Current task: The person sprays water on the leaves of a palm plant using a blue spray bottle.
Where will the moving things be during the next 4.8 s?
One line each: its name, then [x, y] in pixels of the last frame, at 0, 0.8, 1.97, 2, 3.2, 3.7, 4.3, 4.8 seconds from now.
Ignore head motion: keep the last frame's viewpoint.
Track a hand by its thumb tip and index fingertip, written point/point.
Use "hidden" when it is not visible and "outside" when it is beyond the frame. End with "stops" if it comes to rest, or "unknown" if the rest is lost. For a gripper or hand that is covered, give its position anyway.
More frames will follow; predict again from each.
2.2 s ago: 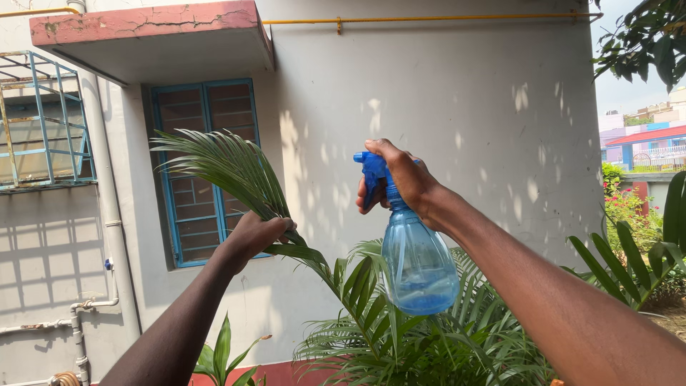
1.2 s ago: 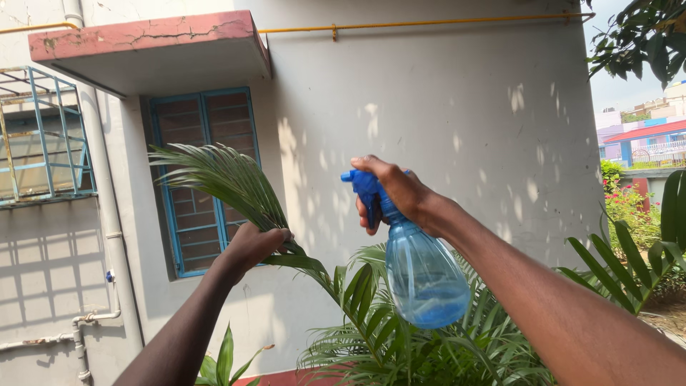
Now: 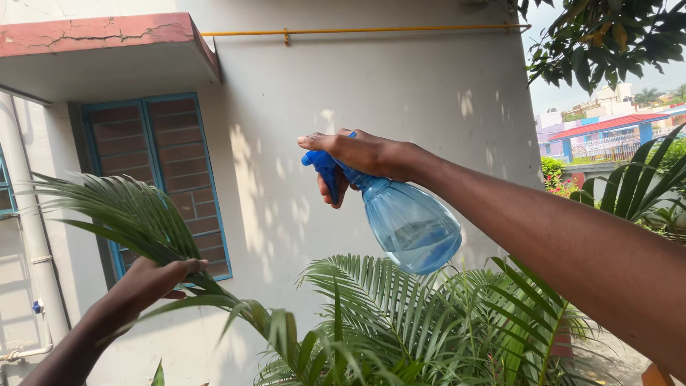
blue spray bottle: [392, 209] [398, 316] [346, 344] [346, 343] [401, 332] [421, 329] [434, 331] [441, 324]
arching green palm frond: [182, 266] [235, 268] [268, 260] [267, 260] [235, 295] [233, 298] [215, 307] [200, 311]
left hand: [201, 262]/[199, 272] [233, 231]/[251, 243] [298, 247]/[286, 260] [309, 257]/[297, 272] [248, 329]/[251, 320] [244, 317]/[251, 304] [213, 329]/[234, 309] [208, 335]/[228, 314]
right hand: [299, 142]/[325, 187] [337, 284]/[344, 300] [306, 320]/[314, 331] [306, 321]/[315, 332] [327, 302]/[339, 311] [344, 269]/[354, 310] [352, 265]/[374, 310] [353, 268]/[381, 298]

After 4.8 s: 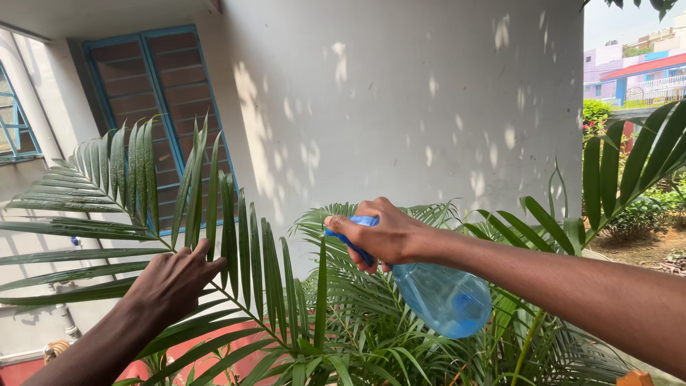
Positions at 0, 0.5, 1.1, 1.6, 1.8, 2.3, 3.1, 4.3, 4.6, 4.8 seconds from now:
blue spray bottle: [423, 284] [428, 281] [404, 311] [406, 318] [413, 306] [430, 295] [414, 287] [424, 303] [422, 303] [403, 303]
arching green palm frond: [184, 257] [176, 258] [170, 259] [169, 259] [169, 260] [168, 260] [172, 257] stops
left hand: [193, 280]/[213, 261] [181, 281]/[203, 263] stops
right hand: [326, 219]/[358, 252] [326, 224]/[364, 258] [292, 267]/[331, 311] [286, 283]/[335, 324] [295, 277]/[343, 312] [326, 265]/[373, 295] [306, 245]/[354, 279] [313, 289]/[373, 312] [315, 274]/[358, 307] [307, 249]/[343, 288]

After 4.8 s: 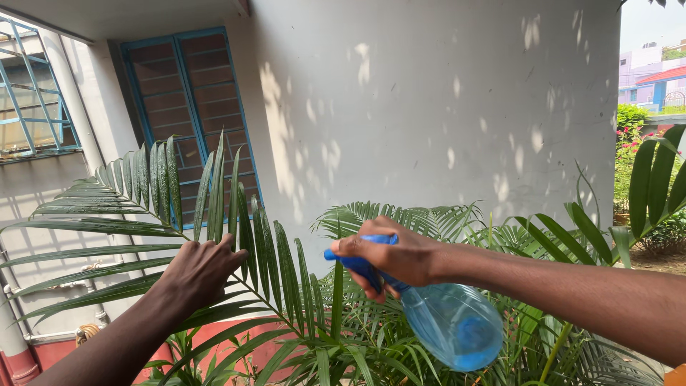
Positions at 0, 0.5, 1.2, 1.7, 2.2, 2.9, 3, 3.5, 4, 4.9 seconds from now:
blue spray bottle: [431, 307] [424, 295] [431, 290] [423, 298] [383, 328] [392, 362] [400, 356] [395, 319] [387, 292] [391, 302]
left hand: [212, 269]/[227, 260] [212, 269]/[227, 260] [214, 272]/[230, 263] [213, 271]/[228, 262] [216, 273]/[224, 266] [215, 273]/[220, 268] [213, 274]/[218, 268] [211, 281]/[219, 268] [228, 283]/[233, 262] [227, 275]/[231, 267]
right hand: [334, 248]/[369, 289] [350, 202]/[361, 251] [366, 196]/[366, 240] [368, 193]/[362, 239] [350, 304]/[346, 303] [361, 346]/[363, 342] [358, 335]/[364, 332] [346, 270]/[351, 279] [333, 250]/[331, 262] [332, 275]/[335, 289]

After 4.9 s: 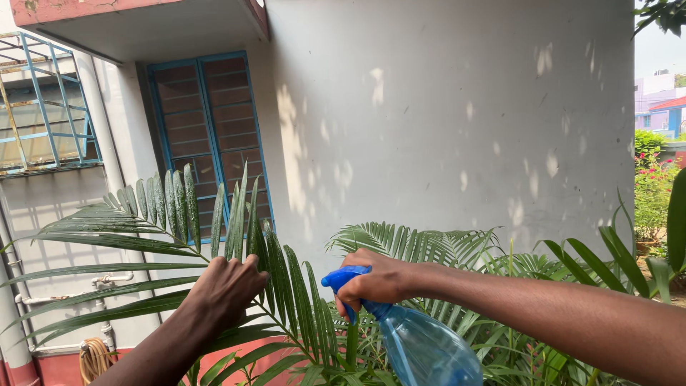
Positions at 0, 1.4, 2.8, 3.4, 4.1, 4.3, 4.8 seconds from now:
blue spray bottle: [409, 335] [381, 296] [608, 312] [596, 319] [554, 330] [538, 330] [513, 288]
arching green palm frond: [220, 270] [242, 258] [292, 308] stops
left hand: [240, 295]/[244, 288] [270, 290]/[266, 288] [260, 279]/[256, 267] [465, 261]/[454, 236] [508, 257]/[501, 236] [498, 258]/[499, 232] [515, 213]/[458, 216]
right hand: [348, 303]/[351, 317] [334, 246]/[331, 254] [510, 278]/[522, 275] [497, 276]/[505, 284] [485, 283]/[484, 275] [485, 287]/[478, 266] [478, 244]/[493, 236]

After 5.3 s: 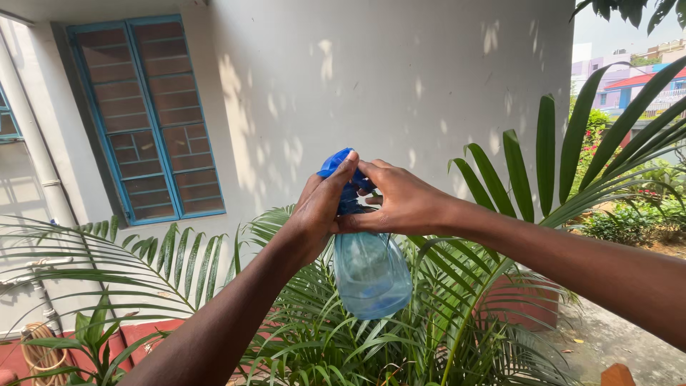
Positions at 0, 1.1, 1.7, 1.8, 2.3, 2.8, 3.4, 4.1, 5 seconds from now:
blue spray bottle: [367, 249] [315, 240] [323, 254] [323, 254] [314, 260] [314, 266] [311, 264] [285, 247] [289, 242]
tall green palm frond: [536, 223] [570, 199] [461, 182] [453, 178] [471, 154] [428, 164] [425, 169] [442, 158] [436, 150]
left hand: [351, 154]/[365, 176] [350, 182]/[335, 173] [345, 180]/[343, 181] [345, 187]/[344, 185] [334, 193]/[332, 197] [337, 196]/[331, 198] [336, 197]/[329, 199] [309, 186]/[322, 184] [309, 184]/[318, 161]
right hand: [342, 231]/[344, 177] [542, 287]/[586, 281] [443, 202]/[463, 204] [443, 205]/[460, 205] [460, 154]/[478, 173] [417, 186]/[444, 175] [410, 186]/[425, 192] [436, 173]/[428, 173] [431, 181]/[424, 181]

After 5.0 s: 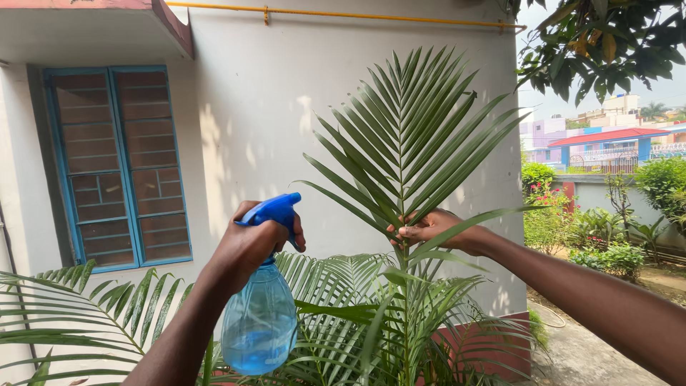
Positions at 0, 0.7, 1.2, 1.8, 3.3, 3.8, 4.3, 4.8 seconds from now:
blue spray bottle: [262, 298] [258, 303] [258, 303] [252, 312] [250, 314] [238, 327] [226, 330] [234, 322]
tall green palm frond: [403, 204] [399, 208] [407, 203] [398, 209] [401, 207] [401, 208] [406, 203] [429, 202]
left hand: [284, 239]/[293, 215] [291, 246]/[303, 229] [288, 241]/[299, 226] [286, 250]/[288, 227] [280, 251]/[300, 246] [281, 275]/[301, 268] [267, 288]/[280, 285] [281, 263]/[290, 258]
right hand: [400, 232]/[393, 231] [397, 234]/[389, 235] [403, 230]/[395, 234] [396, 239]/[384, 235] [396, 239]/[387, 230] [400, 235]/[386, 230] [399, 213]/[394, 230] [411, 200]/[419, 216]

